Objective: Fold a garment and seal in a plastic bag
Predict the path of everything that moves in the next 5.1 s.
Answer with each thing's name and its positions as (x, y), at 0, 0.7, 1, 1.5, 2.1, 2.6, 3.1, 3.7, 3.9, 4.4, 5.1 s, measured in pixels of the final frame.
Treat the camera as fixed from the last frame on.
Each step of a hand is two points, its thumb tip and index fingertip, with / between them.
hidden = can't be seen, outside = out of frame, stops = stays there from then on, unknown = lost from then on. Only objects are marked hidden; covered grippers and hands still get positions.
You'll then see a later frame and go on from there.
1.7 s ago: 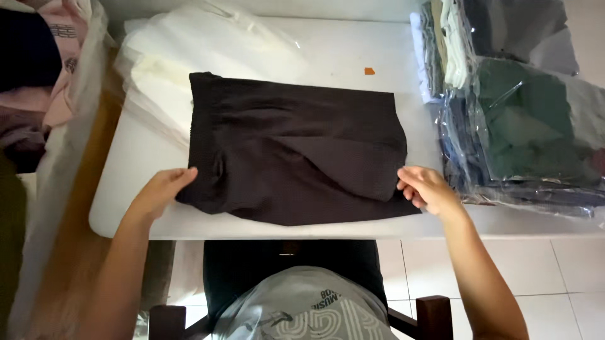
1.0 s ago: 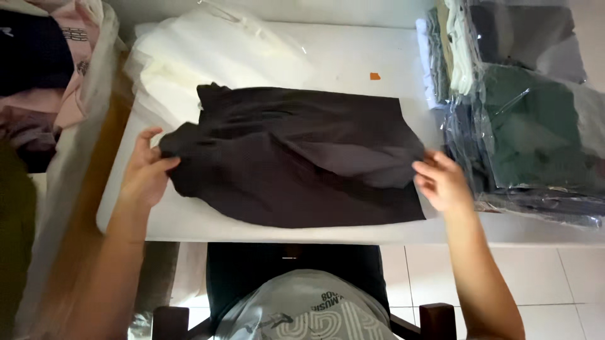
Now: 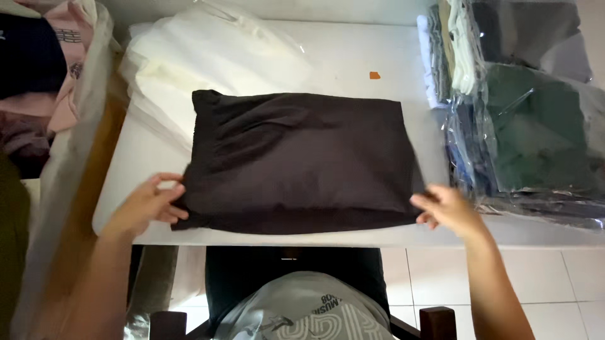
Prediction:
left hand: (181, 185)/(180, 177) (203, 223)/(186, 191) (202, 136)/(186, 123) (208, 92)/(207, 102) (195, 94)/(190, 93) (209, 88)/(198, 98) (192, 72)/(193, 83) (207, 80)/(197, 88) (206, 92)/(198, 93) (205, 82)/(196, 95) (210, 79)/(189, 90)
right hand: (415, 194)/(428, 183) (406, 214)/(418, 193) (373, 158)/(378, 147) (383, 102)/(393, 107) (379, 101)/(384, 104) (384, 105)/(394, 99) (391, 103)/(398, 98) (394, 97)/(397, 96) (403, 96)/(405, 95) (390, 92)/(398, 99) (391, 99)/(403, 96)

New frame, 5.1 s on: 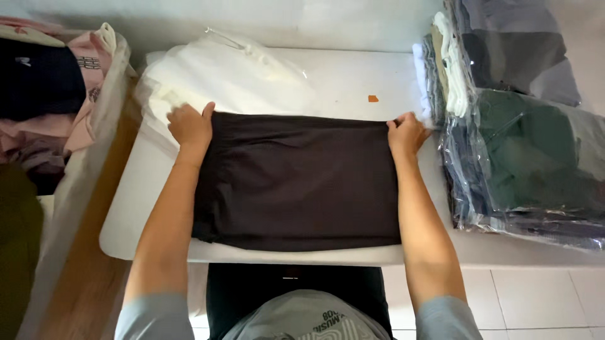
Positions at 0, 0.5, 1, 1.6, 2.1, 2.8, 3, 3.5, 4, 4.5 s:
dark brown shorts: (299, 181) (302, 182) (302, 182) (302, 185) (301, 180) (300, 184) (299, 184) (301, 180) (301, 180) (315, 149)
left hand: (216, 106)/(196, 116) (268, 149)/(255, 128) (286, 214)/(289, 185) (205, 244)/(206, 225) (192, 221)/(194, 214) (255, 257)/(256, 245) (273, 242)/(273, 242) (313, 132)/(304, 117) (314, 135)/(303, 129) (280, 57)/(281, 58)
right hand: (388, 124)/(400, 121) (343, 138)/(359, 124) (333, 182)/(343, 157) (382, 249)/(382, 237) (398, 241)/(397, 240) (396, 251)/(394, 245) (360, 258)/(354, 248) (301, 251)/(299, 233) (300, 238)/(301, 238) (414, 180)/(408, 171)

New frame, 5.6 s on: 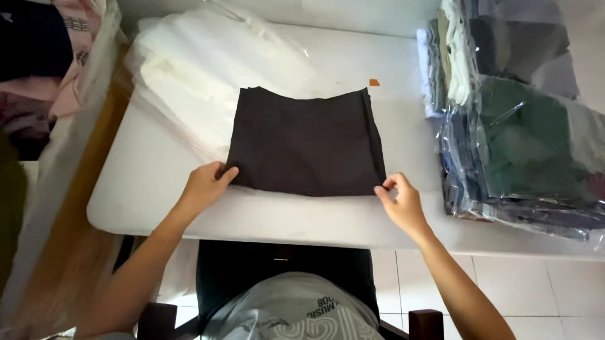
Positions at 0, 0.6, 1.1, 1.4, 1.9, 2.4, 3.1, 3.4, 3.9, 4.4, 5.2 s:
dark brown shorts: (305, 144) (306, 157) stops
left hand: (239, 169)/(230, 177) (256, 148)/(234, 144) (277, 151)/(270, 129) (289, 167)/(285, 144) (215, 179)/(221, 180) (225, 185)/(225, 178) (217, 185)/(215, 189) (218, 170)/(220, 186) (242, 145)/(229, 154) (262, 116)/(246, 105) (287, 138)/(265, 113)
right hand: (376, 190)/(385, 186) (355, 138)/(379, 135) (321, 146)/(327, 127) (340, 146)/(354, 125) (376, 207)/(381, 206) (377, 212)/(379, 208) (381, 214)/(384, 213) (371, 197)/(380, 204) (361, 150)/(373, 155) (364, 124)/(377, 119) (334, 140)/(355, 122)

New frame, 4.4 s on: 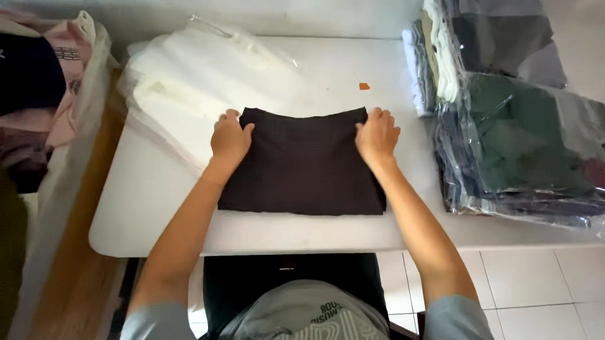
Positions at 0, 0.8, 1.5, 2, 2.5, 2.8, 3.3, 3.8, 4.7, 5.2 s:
clear plastic bag: hidden hidden hidden hidden hidden hidden (213, 87) (255, 93) (288, 96) (287, 119)
left hand: (254, 127)/(238, 118) (280, 147)/(257, 125) (259, 135)/(237, 127) (248, 128)/(235, 136) (241, 138)/(246, 127) (227, 134)/(220, 120) (208, 112)/(206, 115) (298, 176)/(297, 166) (265, 130)/(267, 132) (288, 160)/(311, 159)
right hand: (356, 127)/(368, 121) (327, 146)/(347, 126) (316, 143)/(332, 123) (316, 144)/(332, 123) (316, 145)/(331, 124) (317, 145)/(332, 123) (317, 145)/(332, 124) (316, 156)/(301, 148) (310, 144)/(331, 125) (308, 167)/(304, 146)

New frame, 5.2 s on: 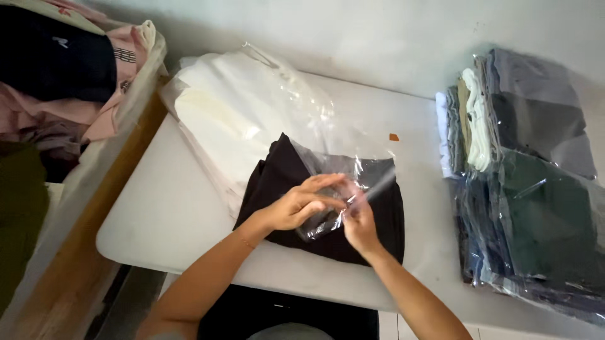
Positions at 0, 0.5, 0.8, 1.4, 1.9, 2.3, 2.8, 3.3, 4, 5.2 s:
dark brown shorts: (321, 202) (321, 202) (321, 202) (321, 202) (321, 202) (321, 202) (321, 202) (321, 202) (329, 202) (354, 200)
clear plastic bag: (326, 161) (355, 132) (334, 139) (316, 155) (315, 157) (333, 121) (256, 152) (239, 183) (211, 186) (215, 189)
left hand: (322, 203)/(344, 206) (327, 197)/(296, 157) (318, 170)/(300, 161) (333, 194)/(320, 175) (342, 194)/(336, 191) (278, 161)/(275, 165) (322, 251)/(325, 240) (274, 212)/(256, 210) (267, 208)/(240, 210) (241, 216)/(244, 211)
right hand: (334, 210)/(335, 188) (384, 183)/(373, 169) (384, 173)/(379, 164) (352, 180)/(356, 181) (339, 185)/(349, 182) (407, 108)/(408, 117) (295, 165)/(293, 166) (354, 197)/(372, 173) (376, 205)/(397, 198) (358, 186)/(364, 182)

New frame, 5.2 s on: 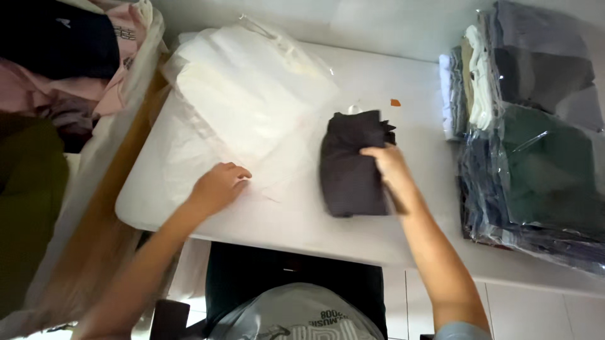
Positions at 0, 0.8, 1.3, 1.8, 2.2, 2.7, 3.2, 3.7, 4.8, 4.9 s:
dark brown shorts: (357, 164) (399, 174) (336, 180) (312, 176) (305, 166) (297, 153) (289, 149) (289, 147) (280, 138) (278, 137)
clear plastic bag: (222, 156) (249, 162) (251, 149) (272, 130) (272, 131) (270, 122) (269, 125) (274, 127) (279, 142) (281, 137)
left hand: (248, 181)/(251, 176) (305, 181)/(307, 173) (276, 129)/(290, 122) (318, 161)/(332, 152) (282, 196)/(285, 193) (278, 199)/(279, 188) (298, 180)/(300, 163) (312, 133)/(311, 130) (329, 246)/(329, 218) (321, 216)/(326, 200)
right hand: (361, 150)/(367, 147) (403, 162)/(408, 154) (335, 180)/(332, 167) (301, 166)/(297, 158) (303, 150)/(302, 145) (294, 134)/(293, 127) (286, 135)/(287, 129) (279, 139)/(286, 131) (282, 127)/(280, 125) (270, 132)/(275, 126)

